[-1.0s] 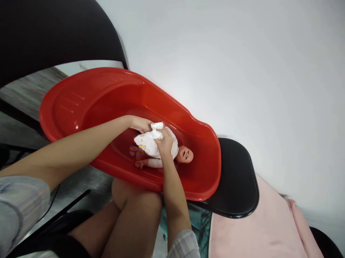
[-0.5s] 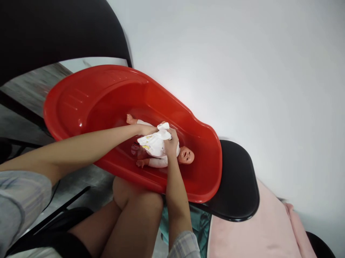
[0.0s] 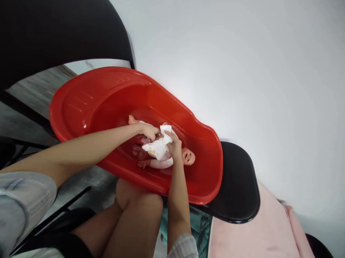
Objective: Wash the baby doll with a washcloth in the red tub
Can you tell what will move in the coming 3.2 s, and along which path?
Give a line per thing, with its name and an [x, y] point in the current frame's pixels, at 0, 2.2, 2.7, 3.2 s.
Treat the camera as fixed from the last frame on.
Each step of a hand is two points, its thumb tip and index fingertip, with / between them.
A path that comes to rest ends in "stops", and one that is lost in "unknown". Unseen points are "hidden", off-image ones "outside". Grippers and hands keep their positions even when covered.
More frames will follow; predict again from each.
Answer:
white patterned washcloth: [160, 145] [138, 156] [137, 156] [145, 137]
right hand: [168, 142]/[163, 132] [144, 154]/[140, 153] [142, 153]/[135, 152] [151, 142]/[150, 127]

